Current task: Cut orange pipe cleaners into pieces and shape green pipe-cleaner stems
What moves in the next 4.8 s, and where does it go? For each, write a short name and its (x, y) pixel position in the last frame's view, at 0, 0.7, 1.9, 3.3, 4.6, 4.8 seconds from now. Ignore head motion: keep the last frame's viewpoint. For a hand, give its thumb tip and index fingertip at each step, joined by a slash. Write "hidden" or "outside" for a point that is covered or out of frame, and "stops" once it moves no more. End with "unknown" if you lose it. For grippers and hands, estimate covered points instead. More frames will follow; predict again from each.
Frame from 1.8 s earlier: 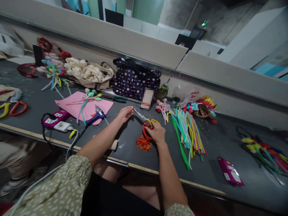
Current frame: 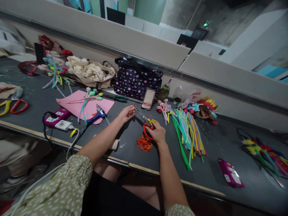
red and yellow handled scissors: (147, 121) (147, 121) (147, 122) (150, 122) (163, 118) (163, 117)
left hand: (136, 108)/(134, 107) (136, 109)/(134, 107) (133, 106)/(132, 106) (138, 110)/(137, 110) (146, 132)/(147, 131) (147, 131)/(149, 131)
right hand: (147, 126)/(150, 120) (147, 126)/(149, 121) (147, 128)/(151, 121) (150, 124)/(155, 120) (161, 121)/(162, 119) (161, 120)/(162, 119)

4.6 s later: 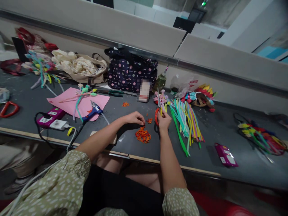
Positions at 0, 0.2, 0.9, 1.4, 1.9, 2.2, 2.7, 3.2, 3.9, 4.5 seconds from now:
red and yellow handled scissors: (160, 109) (160, 108) (159, 109) (159, 109) (147, 114) (144, 115) stops
small orange pipe-cleaner piece: hidden hidden hidden (147, 115) (133, 100) (131, 98) (131, 100) (131, 100) (131, 100) (128, 99)
left hand: (144, 125)/(145, 124) (144, 123)/(146, 123) (148, 121)/(148, 122) (146, 115)/(146, 116) (133, 100)/(133, 100) (131, 99)/(130, 99) (132, 99)/(130, 100) (131, 100)/(130, 100) (131, 100)/(130, 100) (128, 100)/(127, 101)
right hand: (158, 112)/(159, 110) (158, 112)/(159, 110) (157, 112)/(159, 111) (157, 112)/(159, 110) (146, 117)/(150, 112) (144, 118)/(147, 112) stops

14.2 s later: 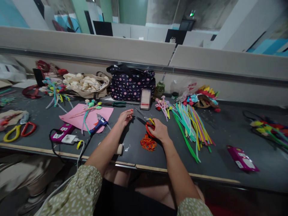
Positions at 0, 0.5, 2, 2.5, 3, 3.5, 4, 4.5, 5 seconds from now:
red and yellow handled scissors: (148, 122) (148, 122) (148, 122) (149, 123) (151, 122) (155, 122) (157, 118) stops
left hand: (133, 112)/(133, 110) (133, 112)/(132, 110) (134, 112)/(133, 110) (134, 116)/(138, 111) (132, 116)/(134, 114) (140, 120)/(142, 119) (147, 126)/(149, 126) (149, 126)/(152, 124) (145, 123)/(147, 122)
right hand: (148, 127)/(151, 121) (149, 126)/(151, 120) (148, 127)/(150, 121) (149, 127)/(152, 120) (151, 124)/(154, 119) (155, 121)/(158, 117) (157, 120)/(160, 117) (157, 119)/(159, 118) (155, 121)/(157, 118)

